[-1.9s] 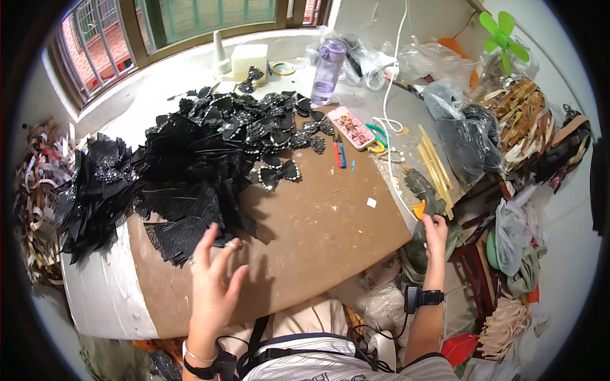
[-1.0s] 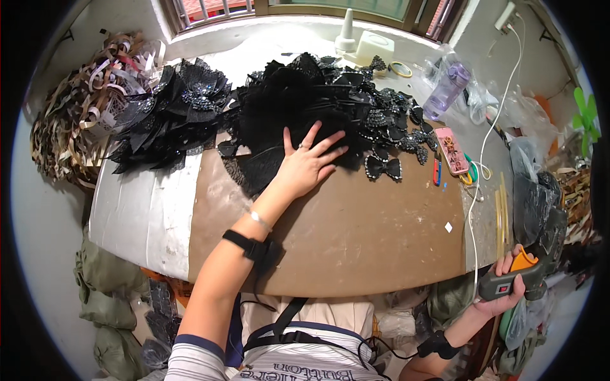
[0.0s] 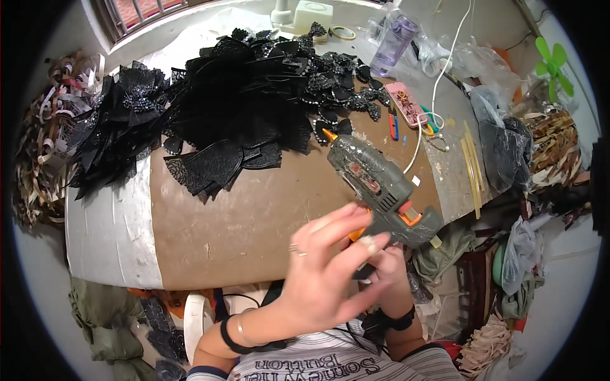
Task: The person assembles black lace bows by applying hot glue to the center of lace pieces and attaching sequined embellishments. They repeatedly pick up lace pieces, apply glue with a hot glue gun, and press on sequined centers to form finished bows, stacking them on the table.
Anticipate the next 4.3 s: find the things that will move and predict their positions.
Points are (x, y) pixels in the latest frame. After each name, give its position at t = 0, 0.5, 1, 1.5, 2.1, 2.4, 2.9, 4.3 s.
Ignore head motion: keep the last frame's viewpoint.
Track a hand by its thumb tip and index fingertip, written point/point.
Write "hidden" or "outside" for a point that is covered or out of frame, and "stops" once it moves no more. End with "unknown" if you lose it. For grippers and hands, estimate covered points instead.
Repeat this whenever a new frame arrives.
gray and orange hot glue gun: (383, 195) (376, 197) (395, 196) (436, 204) (433, 212) (421, 211) (457, 219) (428, 227)
black lace bow: hidden hidden hidden hidden (224, 169) (213, 182) (303, 220) (316, 187)
black lace bow: hidden hidden hidden hidden (222, 173) (214, 186) (307, 227) (334, 230)
left hand: (379, 278)/(379, 235) (384, 260)/(347, 209) (368, 265)/(325, 207) (275, 215)/(266, 188) (198, 173)/(191, 167) (196, 189)/(192, 183) (274, 232)/(264, 223) (318, 197)/(319, 169)
right hand: (354, 248)/(358, 213) (348, 253)/(349, 219) (414, 222)/(374, 198) (419, 248)/(407, 215) (419, 254)/(409, 227) (410, 255)/(396, 234) (440, 256)/(435, 234) (412, 267)/(407, 241)

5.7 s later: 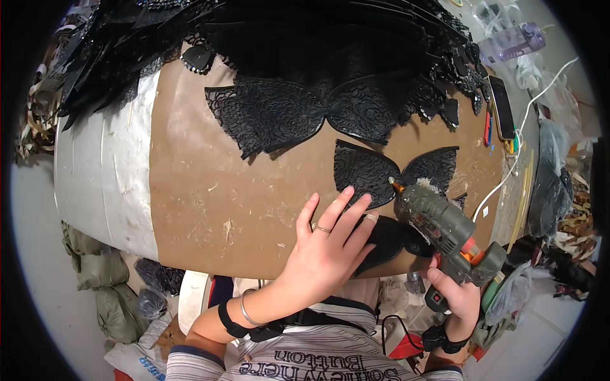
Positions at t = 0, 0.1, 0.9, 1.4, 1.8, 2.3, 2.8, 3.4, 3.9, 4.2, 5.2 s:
gray and orange hot glue gun: (446, 233) (447, 234) (452, 232) (457, 230) (482, 279) (436, 283) (438, 284) (442, 281) (445, 280) (493, 260) (494, 208)
small sequined bow: (439, 110) (439, 110) (439, 110) (439, 110) (439, 110) (439, 110) (439, 110) (439, 110) (439, 110) (439, 110) (425, 260)
right hand: (430, 273)/(436, 260) (431, 275)/(437, 261) (435, 271)/(440, 260) (440, 273)/(446, 259) (457, 324)/(460, 293) (416, 314)/(422, 295) (419, 316)/(425, 303) (424, 316)/(427, 296) (427, 311)/(433, 302) (481, 291)/(476, 262) (439, 267)/(451, 243)

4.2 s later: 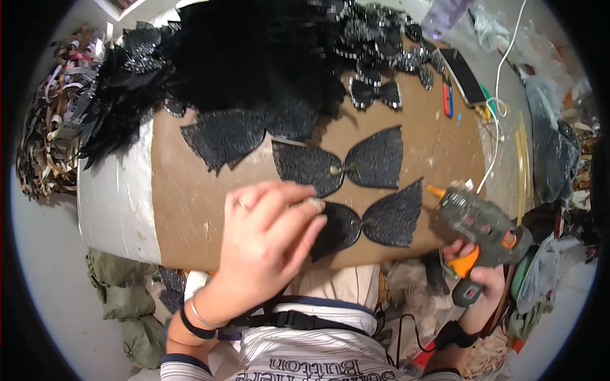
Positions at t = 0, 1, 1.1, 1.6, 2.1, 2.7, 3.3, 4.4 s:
gray and orange hot glue gun: (481, 233) (478, 181) stops
small sequined bow: (375, 92) (371, 236) (354, 238) (349, 173) (346, 168) stops
small sequined bow: hidden hidden hidden hidden hidden hidden (406, 67) (369, 234)
small sequined bow: hidden hidden hidden hidden hidden hidden (399, 92) (410, 159)
left hand: (311, 220)/(318, 205) (339, 257)/(348, 214) (333, 252)/(331, 213) (333, 179)/(319, 166) (326, 192)/(331, 175) (335, 196)/(341, 175) (302, 165)/(309, 143) (354, 252)/(344, 213)
right hand: (477, 272)/(466, 241) (395, 245)/(400, 216) (379, 244)/(382, 220) (369, 173)/(375, 159) (367, 172)/(384, 170) (367, 169)/(379, 162) (421, 76)/(421, 69) (386, 250)/(399, 236)

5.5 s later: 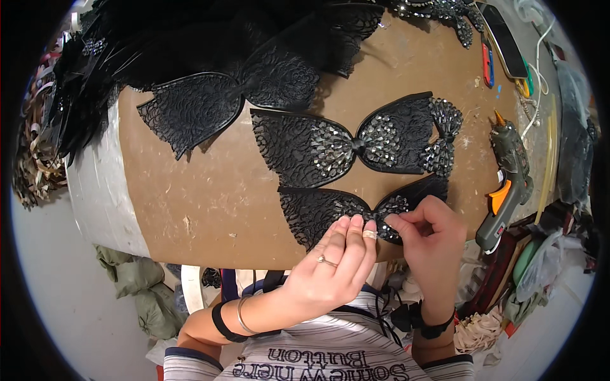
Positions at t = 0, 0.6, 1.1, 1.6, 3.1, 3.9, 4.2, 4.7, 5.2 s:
black lace bow: (354, 145) (354, 145) (354, 145) (340, 157) (227, 258) (170, 244) (112, 223) (107, 224) (107, 224)
black lace bow: (370, 215) (370, 215) (370, 215) (370, 215) (370, 215) (370, 215) (370, 215) (346, 223) (335, 244)
small sequined bow: (356, 145) (356, 145) (356, 145) (337, 164) (216, 267) (167, 246) (113, 222) (107, 224) (107, 224)
small sequined bow: (373, 217) (373, 208) (374, 205) (367, 207) (367, 207) (367, 207) (367, 207) (352, 216) (339, 236)
left hand: (352, 242)/(366, 225) (360, 219)/(364, 191) (288, 175)/(237, 135) (303, 186)/(281, 154) (211, 290)/(175, 250) (164, 266)/(151, 260) (118, 230)/(103, 226) (305, 239)/(290, 213) (321, 267)/(302, 248)
right hand: (393, 219)/(408, 225) (392, 209)/(414, 213) (391, 210)/(407, 211) (431, 183)/(442, 176) (188, 281)/(171, 255) (148, 255)/(159, 246) (198, 277)/(186, 242) (364, 271)/(355, 264) (349, 274)/(342, 245)

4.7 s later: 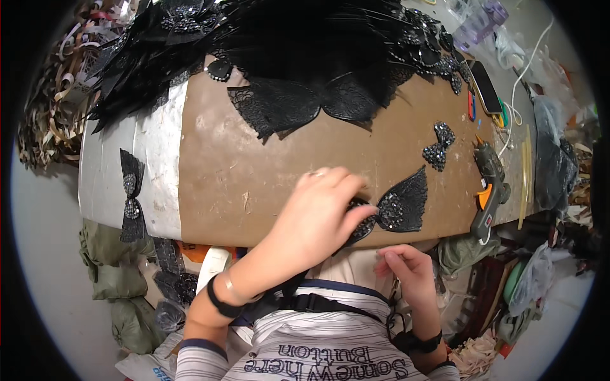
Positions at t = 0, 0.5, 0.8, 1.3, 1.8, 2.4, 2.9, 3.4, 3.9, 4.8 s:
gray and orange hot glue gun: (491, 181) (491, 181) (491, 181) (491, 181) (491, 181) (491, 181) (491, 181) (508, 178) (496, 218) (416, 195)
black lace bow: (376, 213) (367, 229) (349, 240) (305, 236) (232, 227) (148, 190) (142, 194) stops
black lace bow: hidden hidden hidden hidden hidden hidden (303, 107) (360, 185) (346, 155) (346, 155)
black lace bow: hidden hidden hidden hidden hidden hidden (304, 112) (363, 197) (353, 206) (353, 206)
small sequined bow: (376, 213) (368, 228) (349, 239) (303, 238) (231, 230) (147, 191) stops
left hand: (356, 212)/(349, 189) (366, 237)/(354, 219) (341, 256)/(317, 241) (281, 261)/(256, 249) (217, 252)/(207, 239) (152, 204)/(133, 194) (297, 109)/(288, 83) (338, 183)/(341, 168) (320, 176)/(324, 150) (314, 206)/(316, 183)
right hand: (388, 256)/(379, 253) (382, 251)/(373, 231) (353, 235)/(356, 213) (290, 241)/(294, 229) (232, 229)/(217, 213) (357, 186)/(356, 186) (470, 185)/(483, 178) (489, 208)/(500, 201) (468, 281)/(470, 238) (408, 242)/(413, 229)

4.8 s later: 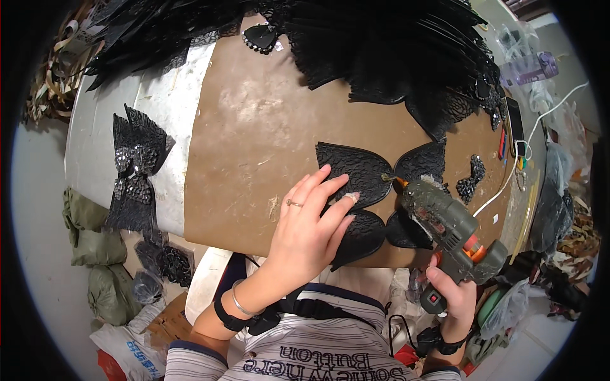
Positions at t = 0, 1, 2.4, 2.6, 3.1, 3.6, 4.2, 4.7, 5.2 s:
gray and orange hot glue gun: (450, 231) (467, 269) (445, 276) (492, 268) (500, 225) (503, 222) (508, 215) stops
small sequined bow: (471, 179) (471, 179) (471, 179) (471, 179) (471, 179) (468, 195) (414, 220) (387, 181) (390, 180)
left hand: (344, 219)/(354, 197) (335, 238)/(349, 221) (328, 237)/(342, 222) (343, 221)/(366, 204) (434, 220)/(450, 200) (408, 259)/(428, 238) (379, 220)/(377, 196) (374, 180)/(357, 160) (381, 178)/(383, 146)
right hand: (429, 271)/(434, 258) (439, 318)/(446, 280) (428, 313)/(434, 298) (471, 308)/(469, 279) (505, 232)/(501, 246) (489, 193)/(495, 177) (433, 236)/(440, 210) (406, 185)/(415, 174) (405, 181)/(419, 185)

